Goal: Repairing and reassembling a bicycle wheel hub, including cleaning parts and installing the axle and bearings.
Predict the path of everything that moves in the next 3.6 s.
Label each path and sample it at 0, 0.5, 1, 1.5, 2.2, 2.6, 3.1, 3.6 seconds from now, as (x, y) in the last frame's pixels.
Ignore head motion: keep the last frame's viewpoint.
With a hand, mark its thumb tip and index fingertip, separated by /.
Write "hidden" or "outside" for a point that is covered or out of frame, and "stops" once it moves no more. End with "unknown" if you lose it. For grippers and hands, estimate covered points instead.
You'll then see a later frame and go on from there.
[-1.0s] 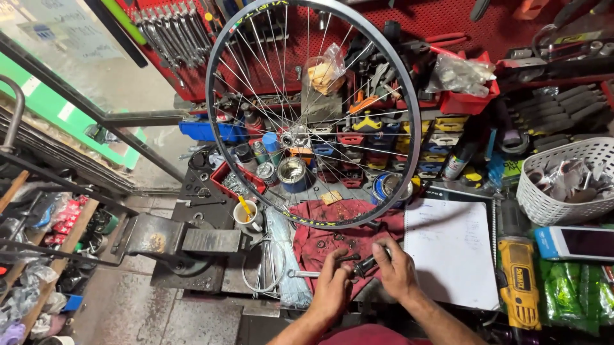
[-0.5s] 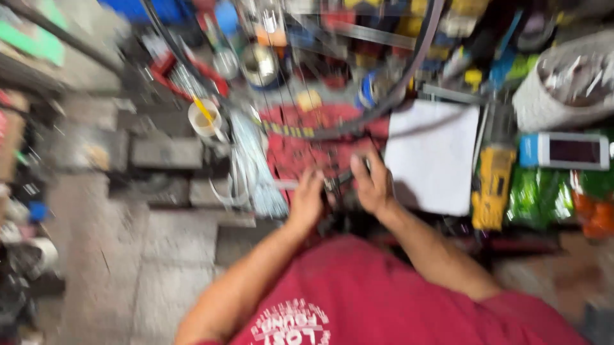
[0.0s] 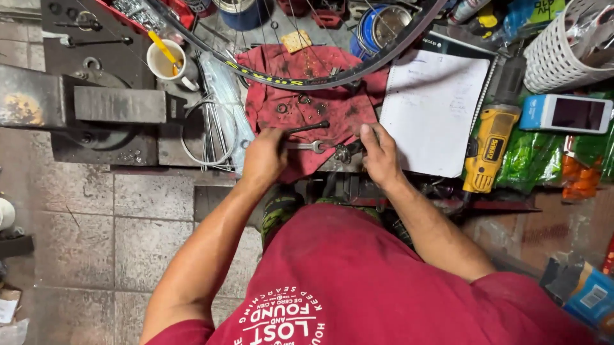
black bicycle hub shell: (349, 150) (368, 150) (368, 150) (366, 140) (379, 142) (375, 141) (363, 140) (366, 141)
black hub axle: (305, 127) (304, 123) (303, 119) stops
left hand: (287, 150)/(286, 135) (332, 134)/(338, 133) (313, 120)/(319, 114) (352, 155)/(348, 142) (318, 147)/(315, 136) (329, 143)/(330, 133) (347, 153)/(343, 143) (347, 156)/(342, 147)
right hand: (364, 127)/(356, 135) (388, 123)/(371, 136) (388, 126)/(375, 136) (384, 120)/(379, 124) (397, 123)/(390, 129) (388, 124)/(382, 129) (382, 119)/(377, 121) (386, 126)/(384, 118)

